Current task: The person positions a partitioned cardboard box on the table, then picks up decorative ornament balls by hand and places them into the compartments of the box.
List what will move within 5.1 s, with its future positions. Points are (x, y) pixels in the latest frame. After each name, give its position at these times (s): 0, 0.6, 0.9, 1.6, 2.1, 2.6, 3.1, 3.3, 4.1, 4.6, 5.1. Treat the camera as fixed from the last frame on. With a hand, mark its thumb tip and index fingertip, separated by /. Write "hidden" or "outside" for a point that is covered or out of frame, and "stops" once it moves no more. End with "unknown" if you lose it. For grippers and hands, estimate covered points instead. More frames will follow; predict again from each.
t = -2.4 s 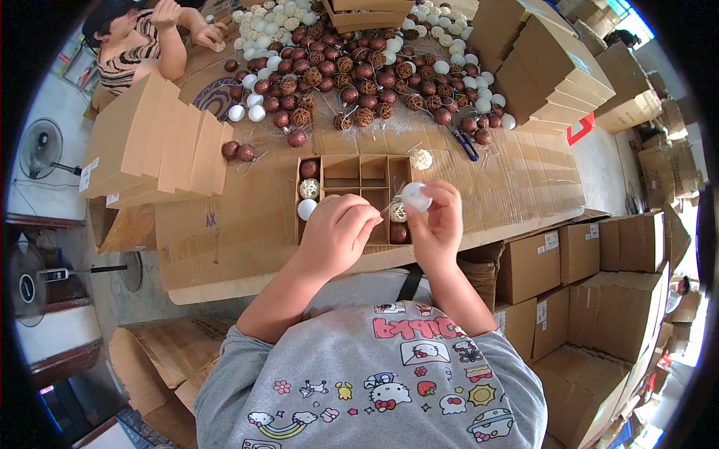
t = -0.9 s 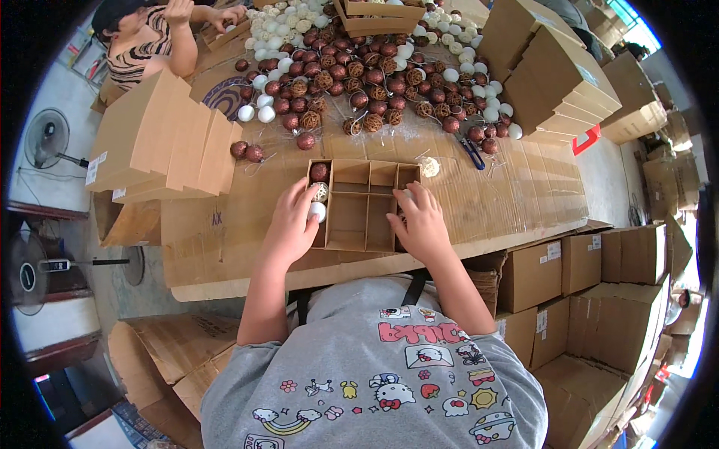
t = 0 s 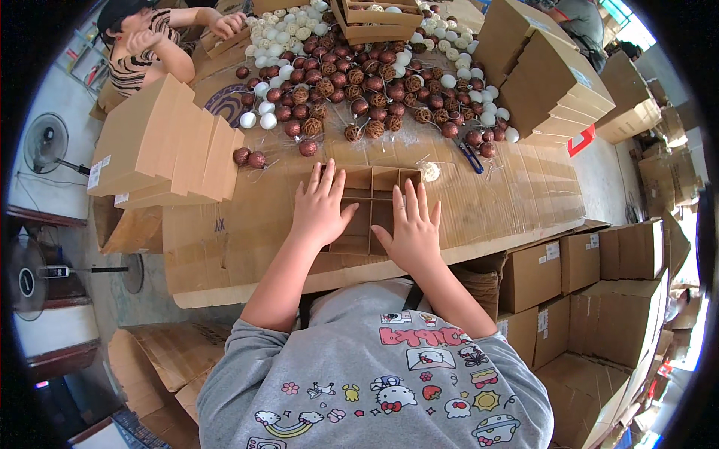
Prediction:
brown rattan ball: (312, 127) (312, 127) (312, 127) (308, 132) (296, 170) (306, 167) (298, 170) (279, 176) (318, 231) (319, 239) (318, 240)
brown rattan ball: (374, 129) (374, 129) (374, 129) (374, 129) (374, 129) (372, 132) (402, 146) (403, 134) (432, 172) (424, 172) (420, 176)
left hand: (352, 205)/(339, 172) (328, 187)/(313, 163) (288, 152)/(289, 139) (313, 135)/(303, 129) (287, 182)/(288, 161) (303, 182)/(306, 156) (302, 179)/(294, 162) (289, 184)/(276, 170) (324, 238)/(310, 225) (322, 246)/(312, 232) (323, 246)/(312, 232)
right hand: (375, 227)/(399, 187) (409, 208)/(419, 182) (437, 196)/(445, 175) (436, 204)/(443, 189) (392, 144)/(392, 131) (370, 141)/(376, 120) (399, 153)/(399, 131) (401, 143)/(406, 121) (423, 176)/(430, 157) (419, 179)/(425, 160) (409, 193)/(406, 170)

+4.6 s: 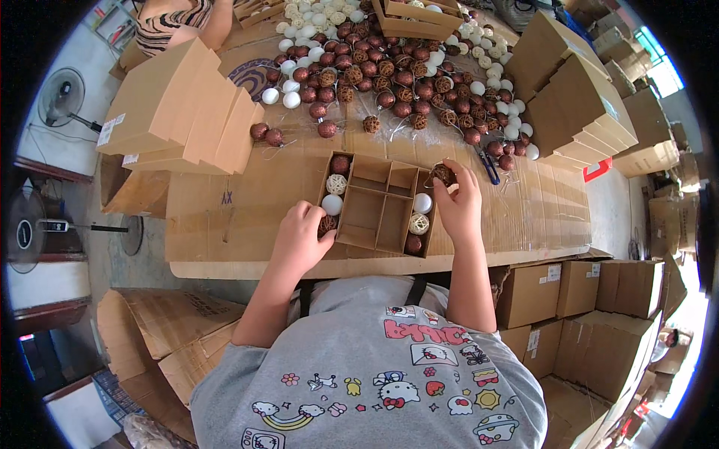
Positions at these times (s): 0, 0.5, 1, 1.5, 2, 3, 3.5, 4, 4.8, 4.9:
left hand: (330, 232)/(321, 216) (330, 232)/(321, 216) (349, 230)/(340, 191) (364, 200)/(355, 158) (359, 196)/(357, 158) (364, 198)/(356, 158) (277, 194)/(282, 181) (313, 224)/(312, 207) (317, 227)/(315, 209) (322, 233)/(320, 217)
right hand: (437, 180)/(446, 162) (424, 192)/(424, 169) (399, 198)/(427, 169) (390, 217)/(422, 181) (391, 213)/(420, 181) (385, 220)/(412, 185) (437, 218)/(454, 198) (414, 227)/(433, 198) (436, 230)/(436, 207) (436, 225)/(436, 205)

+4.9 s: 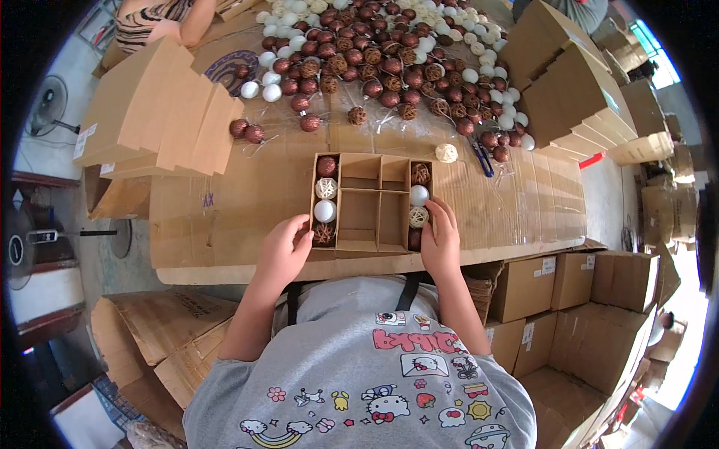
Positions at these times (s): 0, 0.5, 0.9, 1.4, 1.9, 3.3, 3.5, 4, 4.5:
partitioned cardboard box: (371, 203) (375, 201) (367, 192) (377, 15) (384, 0) stops
partitioned cardboard box: hidden hidden hidden hidden (592, 87) (472, 167) (397, 214) (427, 191) (377, 223)
left hand: (309, 234)/(306, 217) (314, 231)/(309, 207) (293, 221)/(281, 194) (288, 220)/(283, 199) (293, 217)/(292, 202) stops
right hand: (428, 222)/(428, 201) (431, 215)/(432, 205) (429, 200)/(432, 182) (437, 36)/(436, 39) (561, 77)/(570, 62) (563, 149)/(557, 148) (483, 181)/(471, 179) (449, 120)/(444, 89) (379, 204)/(387, 192)

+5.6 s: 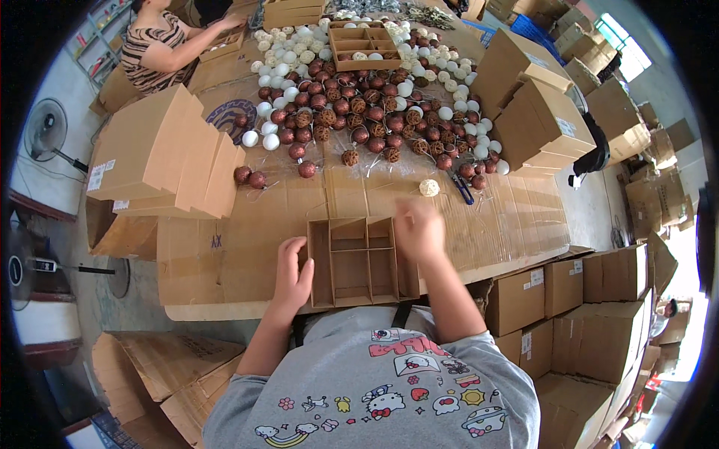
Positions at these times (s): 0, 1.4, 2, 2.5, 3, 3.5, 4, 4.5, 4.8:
shiny brown ornament ball: (307, 169) (316, 253) (320, 247) (320, 221) stops
shiny brown ornament ball: hidden (408, 239) (407, 245) (401, 247) (401, 246) (403, 256) (422, 256) (422, 260) (426, 261)
left hand: (308, 260)/(304, 239) (319, 249)/(315, 245) (325, 248)/(316, 239) (323, 221)/(318, 207) (320, 235)/(325, 202) (383, 264)/(387, 248) (405, 283)/(400, 277) (400, 271)/(396, 265) (405, 273)/(400, 266)
right hand: (399, 211)/(401, 203) (405, 252)/(407, 230) (406, 257)/(407, 235) (401, 255)/(399, 236) (401, 255)/(400, 237) (395, 268)/(405, 243) (414, 266)/(425, 245) (411, 270)/(424, 249) (415, 270)/(429, 251)

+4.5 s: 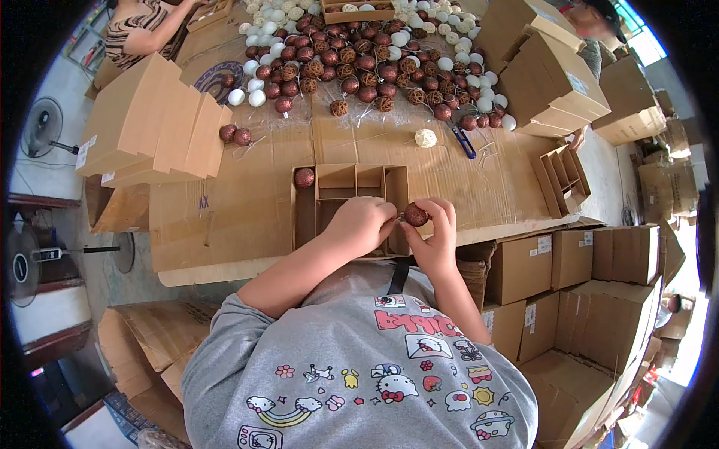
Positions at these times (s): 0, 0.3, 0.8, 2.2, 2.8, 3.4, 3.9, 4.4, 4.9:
shiny brown ornament ball: (416, 214) (421, 216) (398, 233) (395, 240) (395, 242) (395, 246) (394, 250) (399, 237) (399, 237)
left hand: (393, 226)/(387, 220) (398, 229)/(391, 221) (396, 204)/(393, 199) (396, 195)/(394, 196) (386, 183)/(383, 177) (311, 206)/(305, 181) (321, 213)/(312, 178) (287, 204)/(282, 186) (280, 202)/(283, 188)
right hand: (404, 225)/(417, 202) (409, 226)/(424, 205) (398, 249)/(392, 230) (393, 257)/(391, 248) (394, 252)/(400, 232) (391, 255)/(396, 236) (389, 261)/(394, 236) (410, 214)/(423, 193) (419, 149)/(428, 131)

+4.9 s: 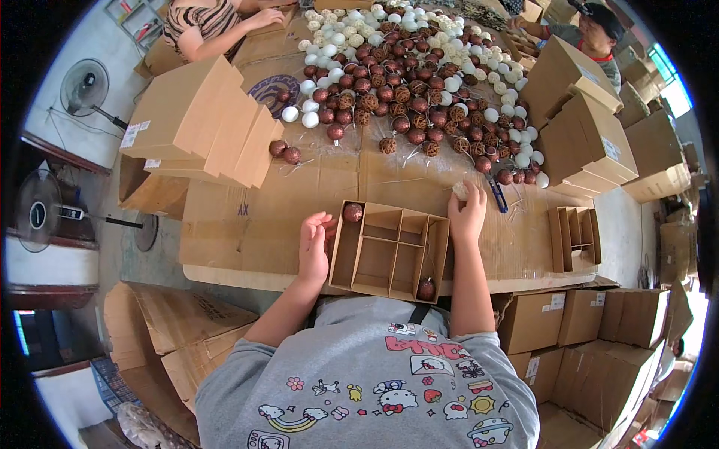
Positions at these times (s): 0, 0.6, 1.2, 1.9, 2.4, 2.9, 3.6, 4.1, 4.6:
cream rattan ball: (461, 191) (460, 190) (456, 194) (454, 191) (456, 191) (457, 189) (460, 187) (467, 222) (427, 235)
cream rattan ball: hidden hidden hidden (347, 50) (349, 150) (336, 254) (342, 254) (343, 230) (350, 207)
left hand: (318, 224)/(323, 212) (339, 110)/(339, 105) (349, 45)/(350, 37) (350, 51)/(340, 44) (339, 136)/(349, 138) (345, 252)/(332, 245) (345, 267)/(345, 244) (346, 238)/(343, 217) (356, 213)/(348, 195)
right hand: (456, 195)/(466, 180) (455, 193)/(468, 180) (447, 202)/(459, 183) (444, 201)/(458, 184) (448, 199)/(461, 182) (452, 190)/(464, 178) (452, 188)/(465, 176) (463, 217)/(463, 213) (428, 244)/(429, 223)

